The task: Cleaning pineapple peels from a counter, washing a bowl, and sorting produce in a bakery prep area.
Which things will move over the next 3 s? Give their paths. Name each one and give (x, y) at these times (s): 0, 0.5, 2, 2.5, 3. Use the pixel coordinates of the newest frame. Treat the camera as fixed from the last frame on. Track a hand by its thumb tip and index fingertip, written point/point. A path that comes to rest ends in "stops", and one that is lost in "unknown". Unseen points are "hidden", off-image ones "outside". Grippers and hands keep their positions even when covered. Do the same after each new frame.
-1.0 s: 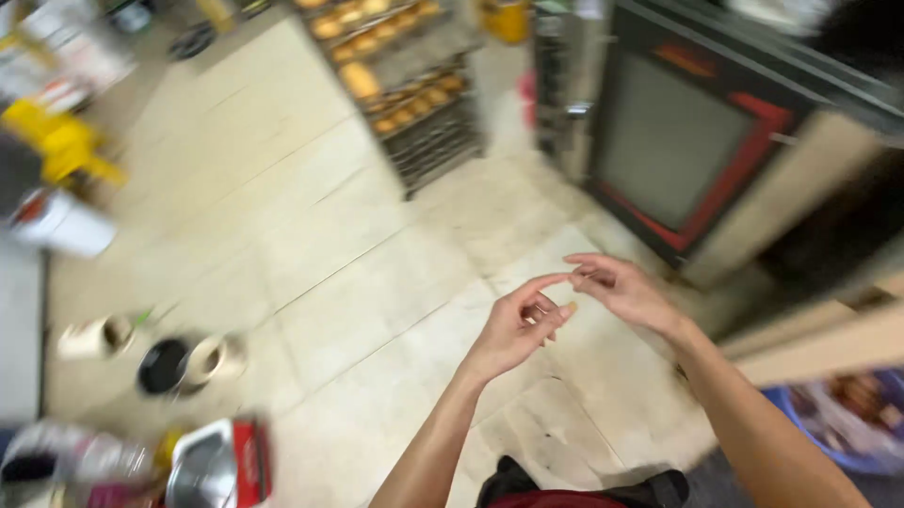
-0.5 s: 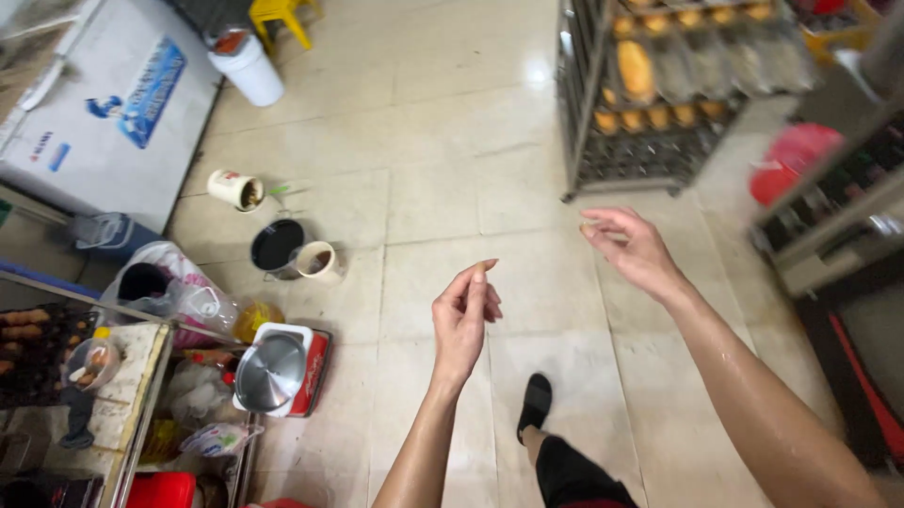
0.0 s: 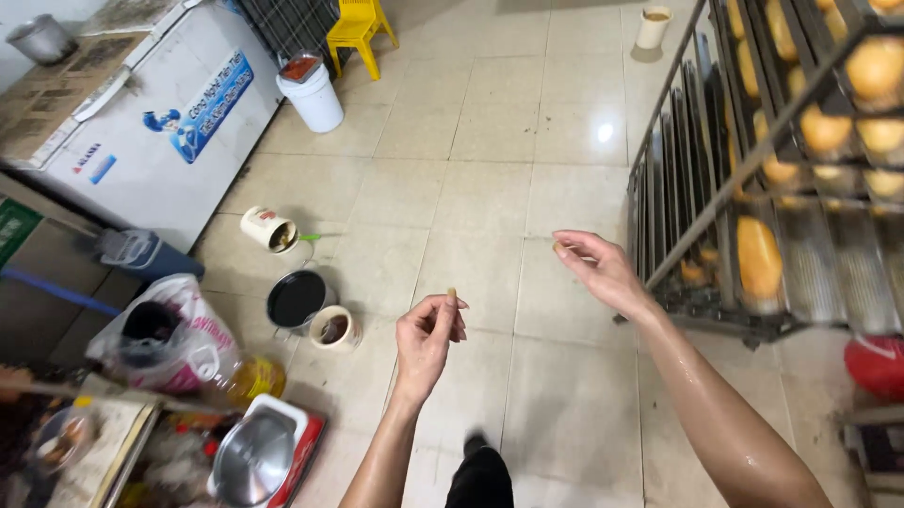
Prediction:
left hand: (453, 296)/(465, 311) (508, 59)/(511, 65) outside outside outside
right hand: (558, 250)/(554, 236) (567, 20)/(568, 15) outside outside outside

